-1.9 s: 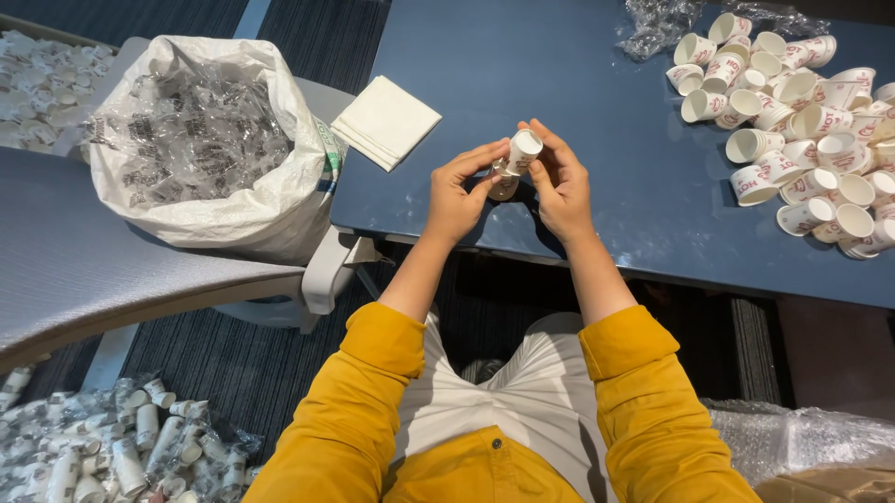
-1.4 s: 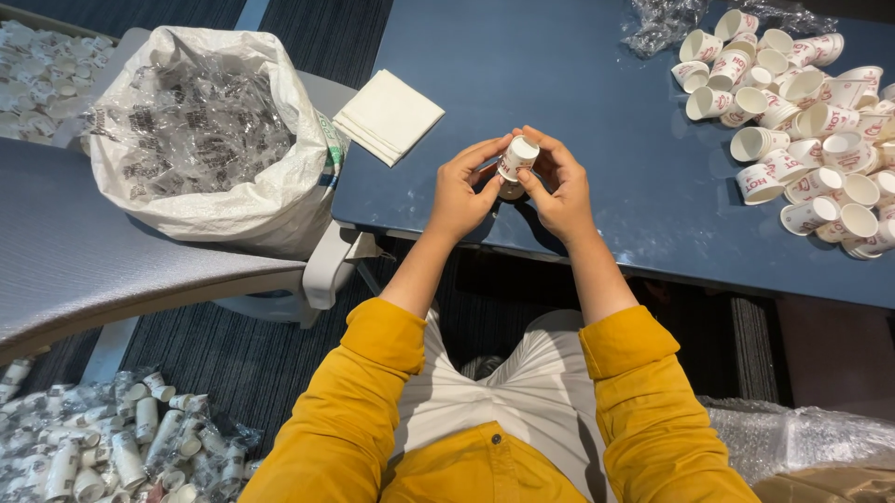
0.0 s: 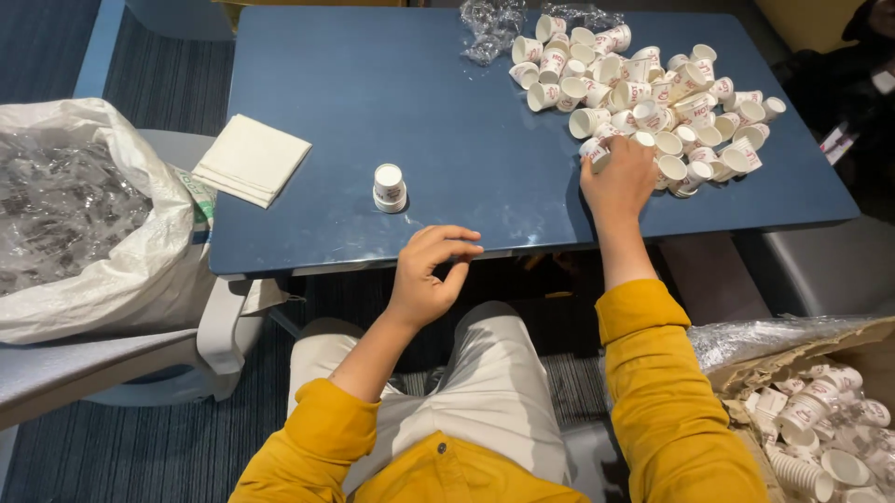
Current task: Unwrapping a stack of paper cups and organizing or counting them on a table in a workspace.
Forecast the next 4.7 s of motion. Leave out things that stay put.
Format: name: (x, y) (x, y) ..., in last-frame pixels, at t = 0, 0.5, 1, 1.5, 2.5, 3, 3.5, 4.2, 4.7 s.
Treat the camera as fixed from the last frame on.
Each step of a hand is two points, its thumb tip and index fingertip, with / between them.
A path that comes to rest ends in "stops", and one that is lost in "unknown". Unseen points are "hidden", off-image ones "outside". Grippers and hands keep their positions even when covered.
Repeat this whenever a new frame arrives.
folded white napkins: (253, 159) (253, 159) (253, 159) (253, 159) (253, 159) (253, 159) (253, 159) (286, 95) (291, 50)
stack of white paper cups: (390, 198) (390, 198) (391, 196) (393, 194) (398, 228) (398, 228) (397, 228) (401, 218) (401, 218)
white paper cup with red print: (596, 154) (514, 166) (400, 171) (416, 152) (399, 185) (397, 196) (397, 208) stops
left hand: (463, 258)/(473, 250) (447, 232)/(442, 202) (402, 172)/(393, 140) (412, 193)/(380, 135) (401, 206)/(391, 164) (391, 205)/(390, 165) (390, 221)/(391, 187) (302, 130)/(291, 123) (311, 83)/(290, 62)
right hand: (585, 160)/(606, 146) (501, 175)/(530, 156) (418, 186)/(427, 160) (419, 165)/(427, 136) (418, 193)/(407, 163) (413, 194)/(400, 170) (404, 225)/(393, 188) (459, 191)/(474, 150) (457, 196)/(463, 159)

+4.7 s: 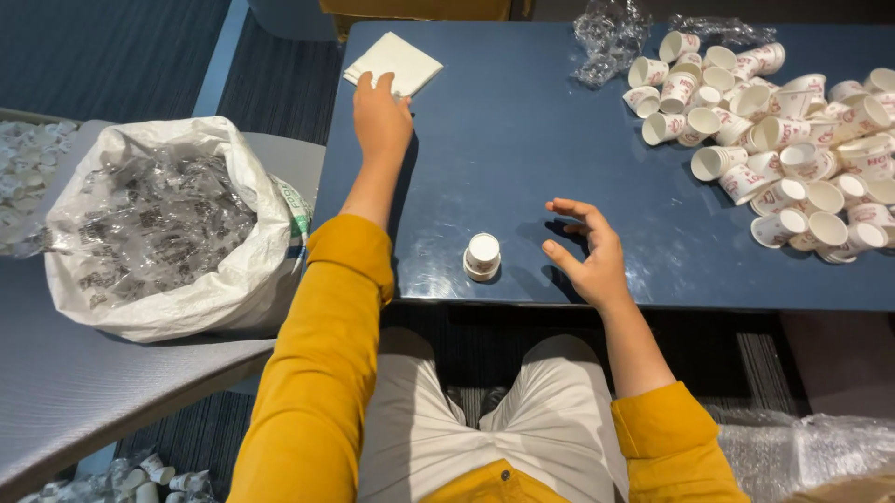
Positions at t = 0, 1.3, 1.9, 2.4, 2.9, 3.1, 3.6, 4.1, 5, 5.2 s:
white paper cup with red print: (778, 228) (691, 225) (512, 218) (490, 237) (484, 246) (479, 240) stops
white paper cup with red print: (819, 232) (819, 232) (819, 232) (819, 232) (819, 232) (819, 232) (806, 236) (535, 281) (495, 268) (507, 262)
left hand: (407, 101)/(390, 79) (625, 286)/(629, 231) (498, 235)/(497, 209) (485, 245)/(488, 209) (477, 257)/(480, 230) (464, 265)/(461, 227) (566, 329)/(574, 323) (534, 317)/(519, 262) (474, 262)/(487, 237) (477, 265)/(487, 243)
right hand: (544, 243)/(557, 203) (691, 231)/(718, 200) (521, 228)/(524, 193) (503, 234)/(497, 209) (498, 247)/(489, 227) (515, 257)/(519, 220) (782, 245)/(810, 239) (557, 293)/(545, 289) (477, 287)/(497, 246) (480, 276)/(517, 240)

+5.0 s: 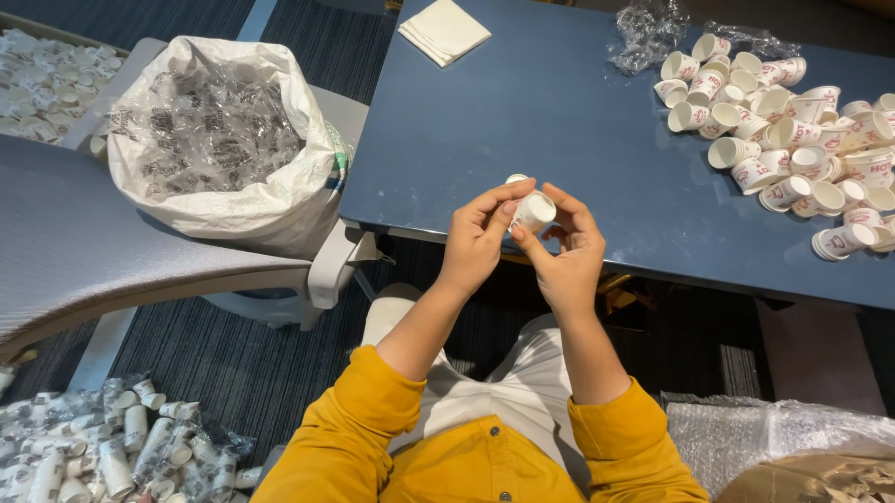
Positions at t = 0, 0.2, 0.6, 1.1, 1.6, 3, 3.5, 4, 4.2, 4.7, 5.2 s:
white paper cup with red print: (531, 214) (544, 208) (529, 183) (523, 178) (523, 189) (516, 182) stops
white paper cup with red print: (843, 240) (843, 240) (843, 240) (843, 240) (843, 240) (664, 225) (629, 211) (625, 211) (639, 220) (633, 261) (549, 211)
white paper cup with red print: hidden hidden hidden hidden hidden hidden (736, 234) (762, 209) (770, 208) (726, 210) (735, 200)
left hand: (515, 203)/(529, 184) (517, 207)/(528, 189) (514, 184)/(524, 159) (513, 183)/(524, 150) (504, 211)/(516, 164) (658, 250)/(659, 201) (627, 226)/(621, 199) (619, 225)/(614, 197) (631, 238)/(630, 207) (624, 270)/(622, 244) (546, 234)/(535, 201)
right hand: (514, 227)/(537, 192) (519, 217)/(556, 188) (540, 191)/(549, 162) (529, 183)/(538, 158) (527, 208)/(538, 177) (661, 230)/(683, 208) (726, 234)/(759, 216) (727, 207)/(778, 192) (629, 223)/(654, 193) (704, 214)/(751, 202) (559, 224)/(566, 189)

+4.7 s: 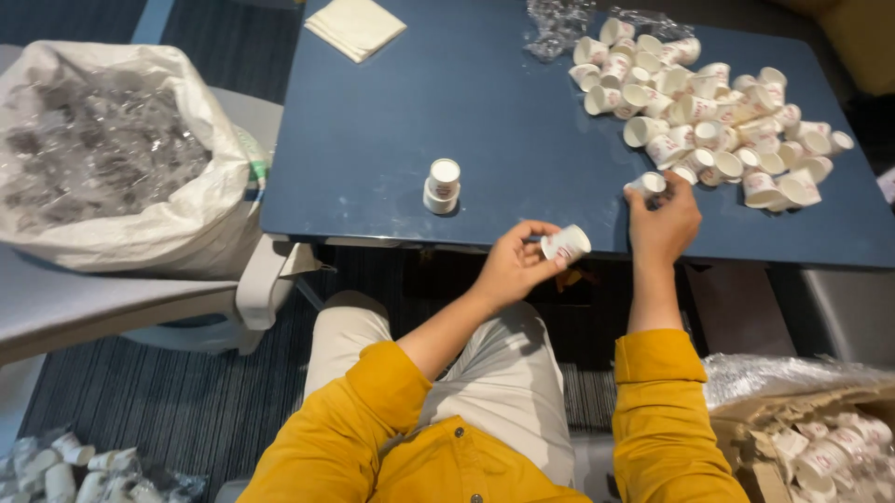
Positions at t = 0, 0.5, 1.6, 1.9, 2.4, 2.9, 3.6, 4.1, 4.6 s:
white paper cup with red print: (565, 246) (473, 208) (447, 174) (450, 176) (451, 175) (451, 175) hidden hidden hidden
white paper cup with red print: (645, 187) (648, 179) (648, 179) (648, 179) (653, 177) (534, 194) (454, 160) (449, 171) (452, 172)
left hand: (558, 256)/(554, 229) (475, 232)/(460, 199) (439, 184)/(438, 164) (442, 189)/(436, 168) (463, 229)/(460, 224) (501, 231)/(497, 192) (447, 171)/(446, 143) (441, 185)/(443, 164) (417, 190)/(401, 154)
right hand: (626, 191)/(665, 176) (487, 220)/(490, 183) (465, 180)/(456, 148) (471, 187)/(464, 149) (642, 185)/(663, 159) (539, 191)/(552, 165) (469, 164)/(467, 142) (463, 178)/(457, 157) (650, 176)/(676, 159)

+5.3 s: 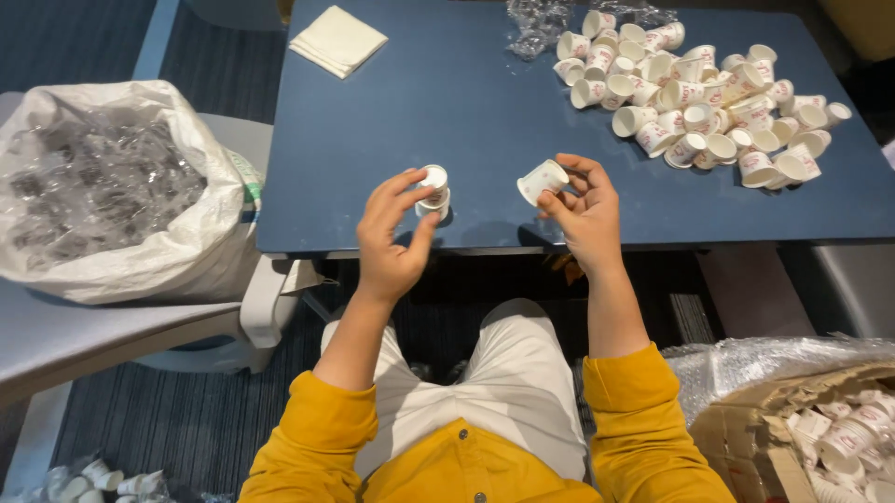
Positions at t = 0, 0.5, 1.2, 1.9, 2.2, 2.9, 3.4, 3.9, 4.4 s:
stack of white paper cups: (432, 207) (432, 207) (421, 190) (441, 206) (438, 211) (446, 217) stops
white paper cup with red print: (543, 183) (436, 155) (442, 168) (468, 166) (442, 186) stops
white paper cup with red print: (654, 138) (654, 138) (654, 138) (654, 138) (654, 138) (654, 138) (654, 138) (666, 146) (645, 162)
left hand: (435, 214)/(432, 190) (431, 174)/(424, 135) (427, 187)/(434, 146) (463, 211)/(431, 189) (455, 214)/(435, 189) (439, 193)/(438, 166) (433, 204)/(434, 177) (468, 228)/(417, 165) (461, 226)/(417, 169)
right hand: (542, 190)/(561, 157) (454, 160)/(454, 126) (431, 177)/(440, 139) (454, 175)/(477, 142) (444, 190)/(443, 160) (452, 190)/(447, 162) (445, 208)/(445, 166) (642, 153)/(673, 130) (629, 172)/(655, 154)

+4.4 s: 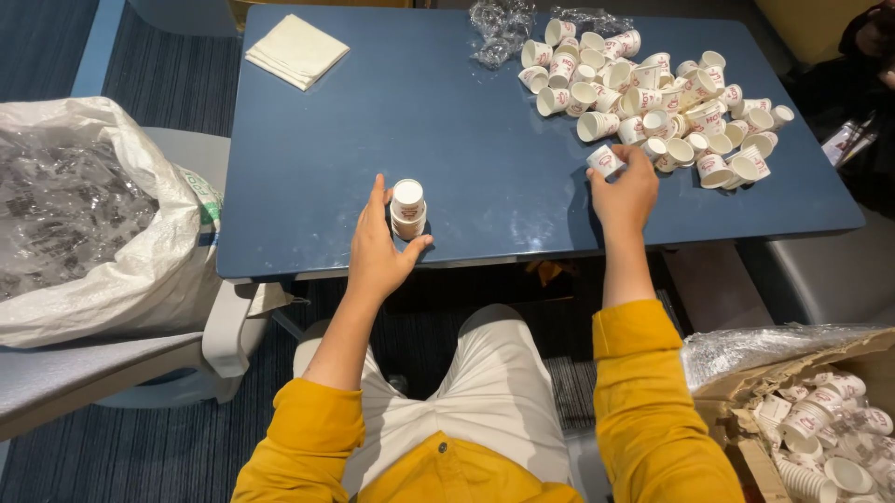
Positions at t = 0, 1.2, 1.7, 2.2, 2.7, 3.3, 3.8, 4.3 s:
white paper cup with red print: (606, 161) (412, 179) (409, 197) stops
short stack of red-printed paper cups: (597, 126) (597, 126) (597, 126) (597, 126) (612, 133) (580, 154) (553, 172) (536, 168)
left hand: (427, 235)/(378, 179) (402, 190)/(395, 161) (393, 204)/(403, 178) (408, 231)/(385, 173) (422, 228)/(389, 177) (486, 243)/(481, 221) (571, 179)/(547, 152) (546, 185)/(527, 136)
right hand: (591, 171)/(614, 153) (419, 197)/(425, 156) (415, 209)/(413, 177) (436, 214)/(452, 164) (584, 153)/(607, 118) (592, 147)/(603, 145) (568, 171)/(577, 170) (601, 165)/(607, 164)

